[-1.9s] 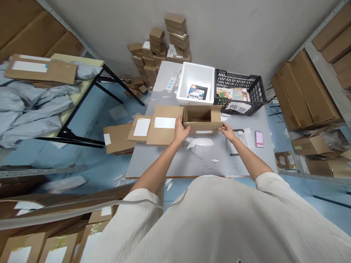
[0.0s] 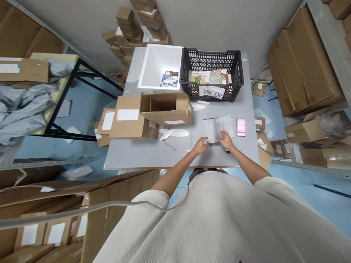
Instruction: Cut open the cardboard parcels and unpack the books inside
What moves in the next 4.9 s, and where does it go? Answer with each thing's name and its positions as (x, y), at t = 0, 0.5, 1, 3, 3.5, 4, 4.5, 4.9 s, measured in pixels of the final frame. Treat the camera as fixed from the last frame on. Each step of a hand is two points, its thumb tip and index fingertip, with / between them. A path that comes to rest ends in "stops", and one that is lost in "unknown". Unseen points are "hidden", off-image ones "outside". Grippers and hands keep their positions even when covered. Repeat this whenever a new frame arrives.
translucent white wrapping sheet: (216, 129) (207, 133) (202, 135) (197, 135) (193, 133) (191, 127) (181, 113) (159, 89)
left hand: (207, 145)/(209, 138) (202, 144)/(206, 136) (203, 142)/(201, 137) (191, 138)/(192, 136) (185, 137)/(185, 135) (182, 132)/(182, 129) (180, 122)/(178, 116) (150, 94)/(151, 93)
right hand: (219, 138)/(218, 132) (208, 144)/(203, 140) (222, 136)/(224, 132) (218, 131)/(224, 130) (217, 133)/(218, 129) (193, 135)/(194, 134) (179, 116)/(181, 114) (167, 98)/(170, 95)

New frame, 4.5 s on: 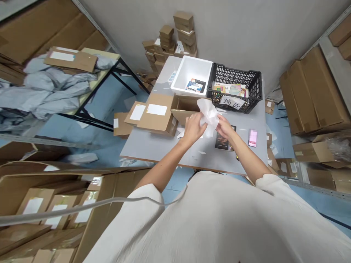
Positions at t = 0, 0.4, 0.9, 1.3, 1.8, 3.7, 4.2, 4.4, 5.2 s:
dark illustrated paperback book: (225, 139) (225, 139) (225, 139) (225, 139) (225, 139) (225, 139) (238, 135) (232, 134) (228, 138)
translucent white wrapping sheet: (208, 115) (195, 93) (191, 104) (193, 107) (188, 107) stops
left hand: (206, 123)/(205, 118) (187, 96)/(189, 95) (186, 110)/(189, 109) (184, 109)/(190, 109) (200, 111)/(206, 110) (221, 138)/(218, 136) (226, 136)/(229, 135) (222, 138)/(226, 138) (220, 147)/(223, 143)
right hand: (209, 117)/(208, 116) (201, 101)/(202, 99) (188, 113)/(188, 102) (190, 112)/(193, 116) (207, 108)/(206, 111) (231, 139)/(232, 136) (249, 129)/(241, 133) (243, 134)/(241, 136) (231, 139)/(235, 136)

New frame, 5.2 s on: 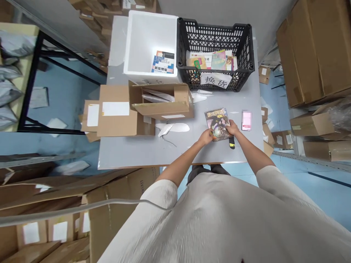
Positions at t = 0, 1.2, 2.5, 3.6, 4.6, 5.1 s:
dark illustrated paperback book: (218, 124) (219, 128) (215, 124) (219, 121) (216, 76) (213, 68)
left hand: (211, 136)/(214, 131) (224, 136)/(222, 130) (205, 126)/(204, 123) (209, 128)/(210, 121) (205, 93)/(202, 91) (204, 82)/(200, 81)
right hand: (223, 125)/(226, 120) (220, 130)/(223, 126) (221, 124)/(228, 124) (222, 127)/(227, 119) (223, 92)/(227, 95) (221, 76)/(225, 79)

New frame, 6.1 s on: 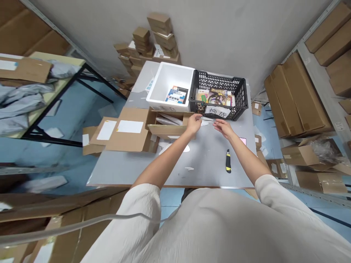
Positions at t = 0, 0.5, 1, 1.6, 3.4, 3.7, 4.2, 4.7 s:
open cardboard box: (169, 123) (174, 125) (174, 126) (175, 134) (287, 180) (293, 170) (293, 170) hidden
left hand: (200, 121)/(202, 116) (165, 132)/(163, 121) (160, 134)/(155, 123) (162, 139)/(156, 131) (267, 153)/(267, 143) (256, 148)/(257, 141) (228, 144)/(229, 138) (196, 143)/(197, 137)
right hand: (213, 122)/(216, 121) (201, 130)/(202, 127) (192, 133)/(195, 126) (193, 137)/(196, 135) (286, 179)/(292, 176) (270, 165)/(269, 163) (244, 155)/(243, 153) (215, 150)/(214, 147)

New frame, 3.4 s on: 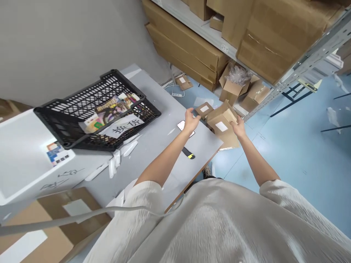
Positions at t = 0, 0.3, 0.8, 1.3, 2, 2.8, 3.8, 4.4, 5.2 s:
open cardboard box: (225, 124) (218, 115) (218, 115) hidden hidden hidden hidden hidden hidden
sealed cardboard parcel with white labels: (52, 226) (52, 226) (52, 226) (52, 226) (52, 226) (60, 228) (53, 228) (104, 195) (139, 165)
left hand: (200, 117)/(193, 109) (189, 122)/(184, 115) (162, 143)/(158, 138) (125, 176)/(122, 171) (73, 237)/(65, 236) outside/(36, 262) outside/(38, 262) (98, 225)/(96, 219) (139, 192)/(131, 185)
right hand: (229, 121)/(233, 114) (211, 123)/(212, 121) (185, 137)/(185, 135) (153, 161)/(153, 159) (110, 202)/(111, 198) (80, 231)/(79, 227) outside/(58, 247) (100, 220)/(112, 215) (149, 172)/(146, 164)

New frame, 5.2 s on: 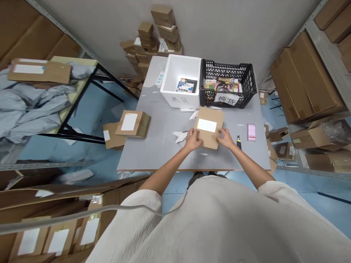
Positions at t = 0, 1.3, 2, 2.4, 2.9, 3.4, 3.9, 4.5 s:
sealed cardboard parcel with white labels: (208, 127) (207, 131) (210, 134) (210, 134) (213, 125) (212, 130) (212, 131) (212, 122)
left hand: (201, 142)/(201, 134) (190, 139)/(191, 136) (194, 125)/(192, 118) (197, 126)/(194, 116) (194, 123)/(191, 118) (197, 132)/(193, 119) (200, 134)/(198, 117) (198, 126)/(190, 112)
right hand: (216, 137)/(216, 131) (221, 126)/(227, 122) (226, 127)/(230, 120) (225, 125)/(231, 119) (232, 122)/(236, 120) (228, 132)/(233, 122) (225, 133)/(229, 118) (227, 125)/(234, 117)

